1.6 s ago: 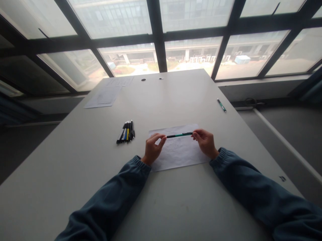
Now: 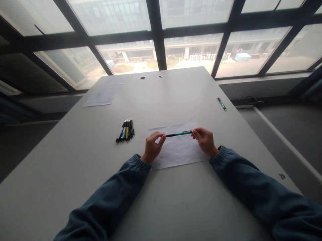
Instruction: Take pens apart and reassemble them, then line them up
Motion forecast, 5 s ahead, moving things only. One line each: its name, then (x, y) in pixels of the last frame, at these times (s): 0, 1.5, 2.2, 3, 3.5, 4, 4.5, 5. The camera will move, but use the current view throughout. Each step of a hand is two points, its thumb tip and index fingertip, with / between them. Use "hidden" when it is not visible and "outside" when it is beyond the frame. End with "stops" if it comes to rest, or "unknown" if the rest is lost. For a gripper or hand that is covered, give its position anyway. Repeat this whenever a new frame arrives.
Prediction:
left hand: (166, 136)/(166, 139) (166, 137)/(165, 141) (166, 137)/(165, 142) (166, 137)/(165, 143) (166, 137)/(165, 144) (166, 137)/(164, 144) stops
right hand: (193, 132)/(192, 134) (193, 131)/(193, 136) (193, 131)/(193, 137) (193, 131)/(194, 138) (193, 131)/(195, 139) stops

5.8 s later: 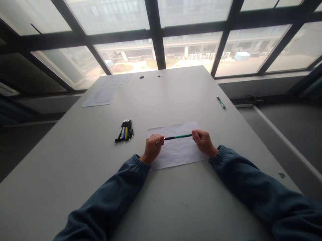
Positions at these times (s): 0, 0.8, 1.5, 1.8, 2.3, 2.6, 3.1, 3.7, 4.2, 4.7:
left hand: (163, 137)/(161, 147) (163, 136)/(160, 148) (163, 136)/(160, 148) (162, 136)/(160, 148) (161, 136)/(160, 148) (161, 136)/(160, 148) (164, 136)/(162, 147) (169, 140)/(168, 140) (169, 144)/(164, 151) (166, 143)/(162, 152)
right hand: (192, 131)/(196, 141) (193, 131)/(197, 141) (193, 132)/(198, 142) (193, 132)/(198, 142) (192, 132)/(197, 142) (192, 132)/(198, 143) (188, 135)/(192, 141) (190, 133)/(193, 143) (190, 134)/(193, 143) (188, 137)/(189, 141)

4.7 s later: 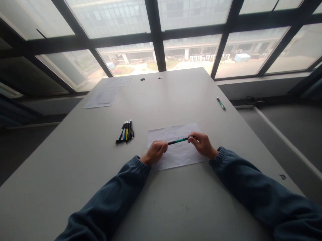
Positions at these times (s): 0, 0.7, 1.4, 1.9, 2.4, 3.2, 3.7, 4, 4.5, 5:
green and black pen: (179, 141) (179, 137) (179, 138) (179, 137) (179, 137) (178, 139) (179, 139) (181, 137) (186, 133) (192, 124)
left hand: (167, 144)/(163, 154) (168, 140)/(168, 138) (166, 139)/(165, 146) (167, 139)/(167, 137) (168, 140)/(167, 139) (166, 140)/(164, 148) (166, 140)/(167, 149) (169, 141)/(171, 137) (167, 138)/(168, 138) (162, 135)/(163, 135)
right hand: (188, 138)/(189, 142) (191, 135)/(191, 141) (189, 136)/(187, 137) (190, 135)/(187, 135) (190, 135)/(187, 135) (188, 139)/(186, 138) (189, 138)/(187, 137) (190, 136)/(189, 135) (195, 131)/(193, 129) (200, 127)/(199, 125)

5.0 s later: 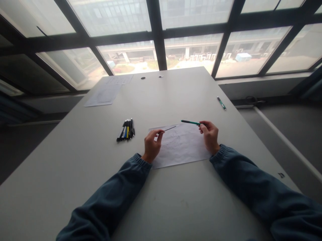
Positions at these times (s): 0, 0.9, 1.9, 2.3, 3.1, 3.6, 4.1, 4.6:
green and black pen: (192, 123) (181, 133) stops
thin pen ink refill: (169, 129) (177, 141) (180, 139) (182, 138) stops
left hand: (163, 133)/(164, 132) (171, 142)/(172, 142) (171, 140)/(171, 141) (170, 141)/(172, 140) (166, 136)/(169, 133) (169, 137)/(170, 135) (170, 140)/(172, 136) (171, 141)/(171, 140)
right hand: (201, 125)/(200, 123) (189, 133)/(187, 131) (188, 138)/(188, 141) (189, 137)/(188, 140) (193, 130)/(192, 132) (193, 130)/(191, 133) (191, 132)/(190, 135) (188, 135)/(188, 137)

